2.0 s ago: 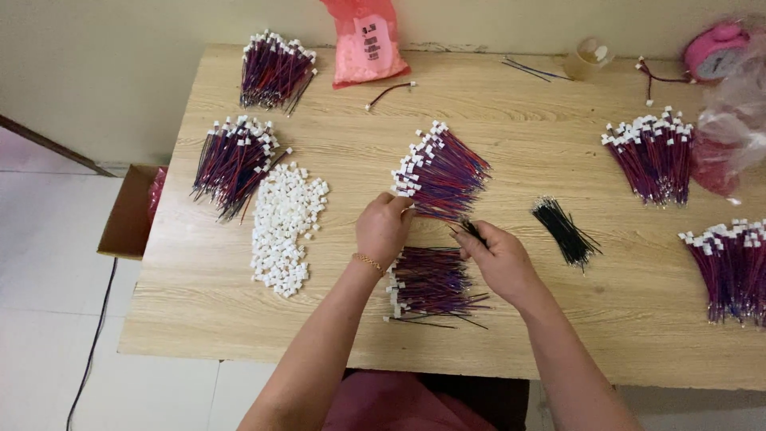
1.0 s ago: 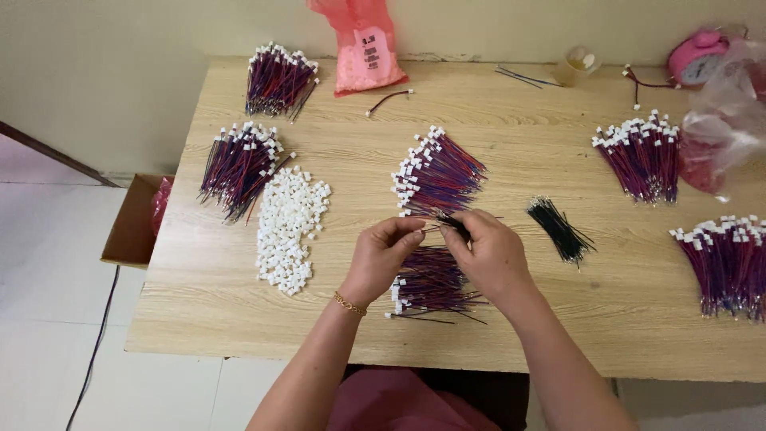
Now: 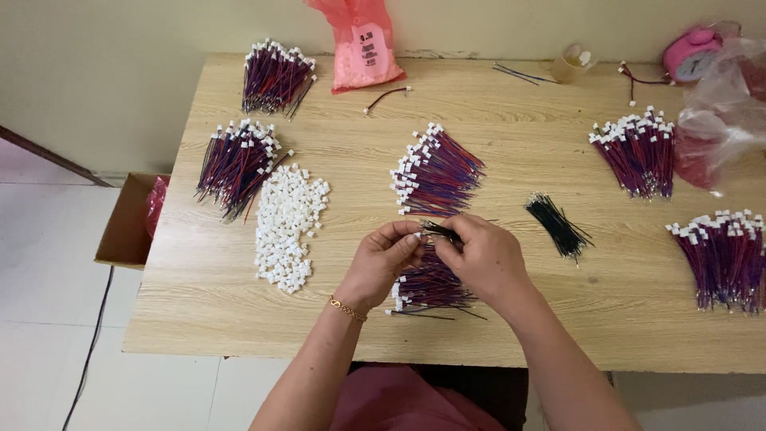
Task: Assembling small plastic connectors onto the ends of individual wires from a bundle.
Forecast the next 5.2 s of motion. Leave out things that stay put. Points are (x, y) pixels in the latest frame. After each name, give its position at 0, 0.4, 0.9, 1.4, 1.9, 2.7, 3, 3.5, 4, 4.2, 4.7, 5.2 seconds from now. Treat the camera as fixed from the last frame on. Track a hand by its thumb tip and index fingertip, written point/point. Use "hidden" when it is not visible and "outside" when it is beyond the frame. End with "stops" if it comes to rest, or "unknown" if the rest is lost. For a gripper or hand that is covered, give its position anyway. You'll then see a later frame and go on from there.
bunch of black wires: (443, 231) (442, 234) (484, 193) (460, 212) (459, 215) (453, 224) (448, 225) (444, 227) (441, 227) (435, 229) (469, 195) (445, 211)
red and blue wires with white connector: hidden hidden hidden (427, 210) (429, 212) (432, 232) (429, 232) (429, 233) (428, 233) (426, 235) hidden hidden
left hand: (416, 238)/(421, 230) (421, 240)/(425, 236) (407, 239)/(407, 234) (409, 216)/(402, 206) (415, 217)/(410, 208) (423, 234)/(423, 229) (415, 231)/(421, 221) (416, 232)/(420, 224) (423, 232)/(428, 225) (421, 236)/(425, 230) (406, 219)/(405, 212) (407, 216)/(405, 212)
right hand: (435, 241)/(441, 229) (436, 241)/(439, 232) (475, 197)/(472, 212) (453, 215)/(449, 215) (446, 220)/(443, 213) (435, 234)/(437, 222) (437, 234)/(440, 223) (435, 236)/(438, 225) (432, 234)/(434, 226) (430, 237)/(431, 230) (464, 195)/(465, 206) (447, 218)/(443, 221)

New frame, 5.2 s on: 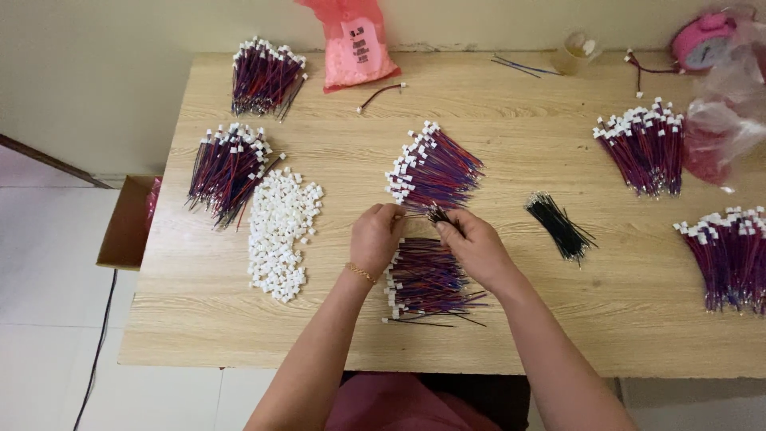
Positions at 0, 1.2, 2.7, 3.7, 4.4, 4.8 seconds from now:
bunch of black wires: (440, 217) (442, 232) (468, 196) (441, 228) (444, 230) (444, 233)
red and blue wires with white connector: (419, 215) (424, 239) hidden hidden hidden hidden
red and blue wires with white connector: hidden hidden (424, 214) (424, 228) (424, 234) (420, 234)
left hand: (403, 220)/(401, 216) (409, 237)/(415, 228) (397, 219)/(394, 211) (416, 230)/(415, 219) (415, 234)/(417, 227) (406, 233)/(410, 221)
right hand: (443, 224)/(439, 227) (428, 238)/(434, 231) (473, 198)/(462, 210) (429, 238)/(427, 229) stops

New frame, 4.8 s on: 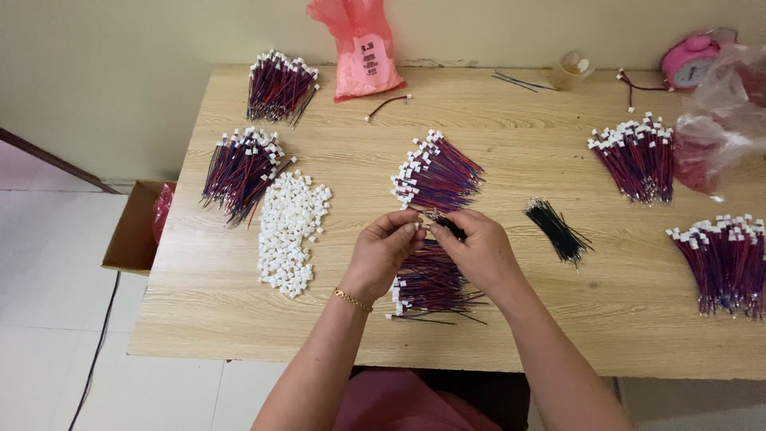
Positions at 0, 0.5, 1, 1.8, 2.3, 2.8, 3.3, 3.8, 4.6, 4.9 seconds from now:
bunch of black wires: (449, 225) (447, 226) (439, 226) (458, 212) (458, 215) (461, 217) (453, 221) (453, 218) (446, 217) (443, 216)
left hand: (413, 228)/(416, 217) (415, 228)/(415, 215) (419, 234)/(419, 224) (409, 214)/(408, 205) (407, 211)/(413, 203) (419, 202)/(420, 194) (427, 218)/(424, 209) (425, 220)/(425, 213) (414, 219)/(414, 208) (418, 220)/(419, 211)
right hand: (431, 228)/(434, 219) (432, 231)/(436, 229) (429, 231)/(433, 231) (449, 216)/(448, 220) (443, 216)/(442, 213) (447, 215)/(444, 212) (439, 225)/(442, 214) (439, 220)/(440, 221) (431, 218)/(440, 215) (432, 221)/(441, 217)

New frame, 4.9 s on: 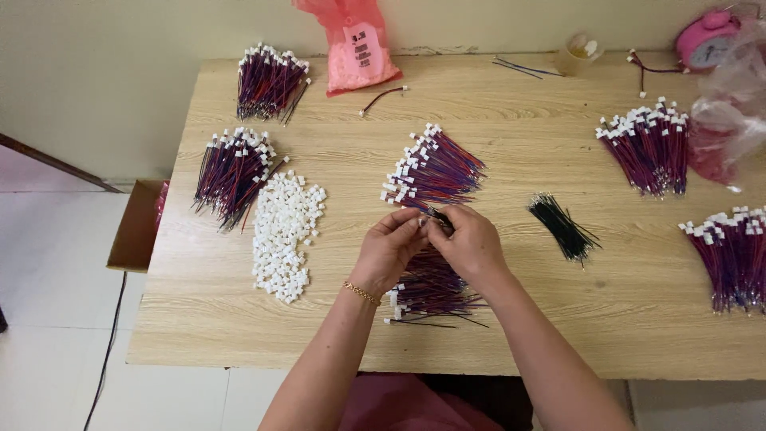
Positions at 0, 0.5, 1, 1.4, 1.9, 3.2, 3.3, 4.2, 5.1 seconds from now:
bunch of black wires: (440, 219) (448, 219) (461, 216) (457, 218) (448, 227) (442, 229) (442, 228) (474, 201) (458, 217)
red and blue wires with white connector: hidden hidden (425, 215) (426, 211) (428, 227) (422, 233) (422, 233) (421, 237) hidden
left hand: (415, 223)/(416, 213) (406, 233)/(406, 224) (403, 217)/(404, 210) (406, 213)/(409, 211) (423, 232)/(424, 220) (408, 231)/(411, 218) (408, 231)/(411, 218) (398, 234)/(399, 226) (406, 208)/(406, 199)
right hand: (428, 225)/(438, 220) (436, 221)/(438, 228) (449, 221)/(450, 225) (446, 222)/(445, 217) (433, 230)/(433, 221) (423, 233)/(432, 228) (425, 233)/(432, 227) (464, 204)/(455, 215) (439, 219)/(440, 216)

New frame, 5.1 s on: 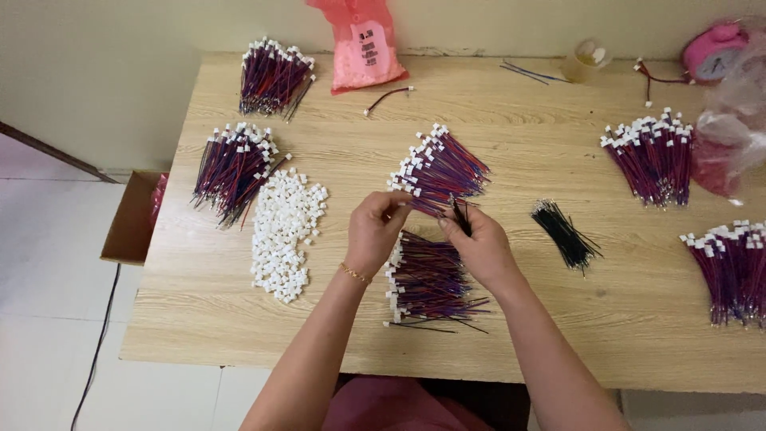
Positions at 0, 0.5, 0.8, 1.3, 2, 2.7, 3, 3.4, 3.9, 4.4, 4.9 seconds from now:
bunch of black wires: (462, 218) (450, 228) (448, 229) (444, 233) (437, 235) (462, 202) (450, 209) (453, 218) (446, 230) stops
red and blue wires with white connector: (426, 208) (427, 231) (424, 234) (420, 237) (421, 239) hidden hidden hidden hidden hidden hidden
red and blue wires with white connector: hidden hidden hidden hidden hidden (424, 208) (424, 207) (423, 208) (428, 231) (427, 236) (425, 237)
left hand: (409, 208)/(410, 198) (416, 232)/(420, 225) (412, 233)/(416, 222) (407, 235)/(415, 227) (414, 238)/(420, 230) (404, 206)/(400, 195) (403, 206)/(400, 204) (403, 203)/(405, 197) (424, 233)/(426, 225) (416, 231)/(419, 226) (416, 234)/(418, 228)
right hand: (443, 220)/(444, 216) (430, 234)/(432, 233) (433, 234)/(441, 233) (427, 238)/(435, 235) (424, 240)/(433, 235) (458, 208)/(454, 221) (448, 217)/(448, 225) (442, 222)/(441, 221) (432, 238)/(431, 234) stops

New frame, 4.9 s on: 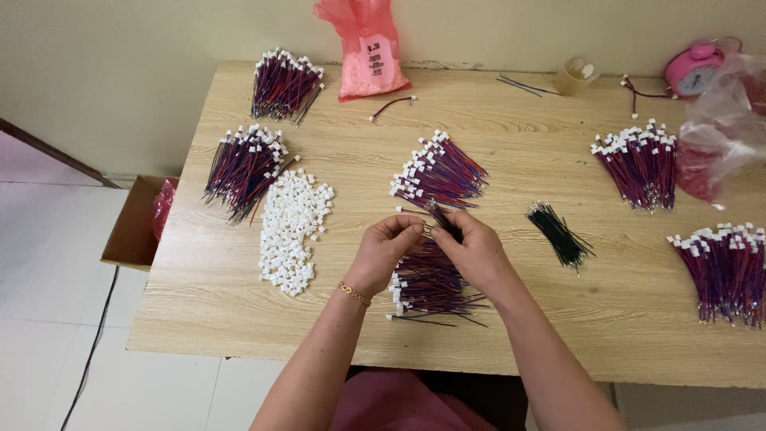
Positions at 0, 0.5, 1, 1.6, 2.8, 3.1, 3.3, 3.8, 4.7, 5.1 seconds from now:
bunch of black wires: (445, 221) (444, 223) (441, 226) (463, 200) (453, 220) (454, 223) (447, 224) (442, 223) (464, 199) (458, 209)
red and blue wires with white connector: (418, 212) (418, 212) (418, 212) (424, 213) (429, 223) (428, 226) (425, 227) (424, 228) hidden hidden
left hand: (420, 228)/(421, 223) (413, 228)/(417, 222) (418, 231)/(421, 225) (401, 217)/(398, 208) (415, 229)/(423, 220) (413, 228)/(420, 215) (412, 228)/(414, 213) (416, 230)/(416, 217) (413, 209)/(415, 196) (415, 208)/(413, 202)
right hand: (432, 232)/(434, 224) (429, 236)/(434, 234) (424, 234)/(435, 230) (456, 208)/(450, 206) (436, 230)/(438, 221) (436, 225)/(438, 220) (431, 227)/(437, 220) (428, 227)/(438, 223) (464, 205)/(462, 212) (452, 214)/(451, 219)

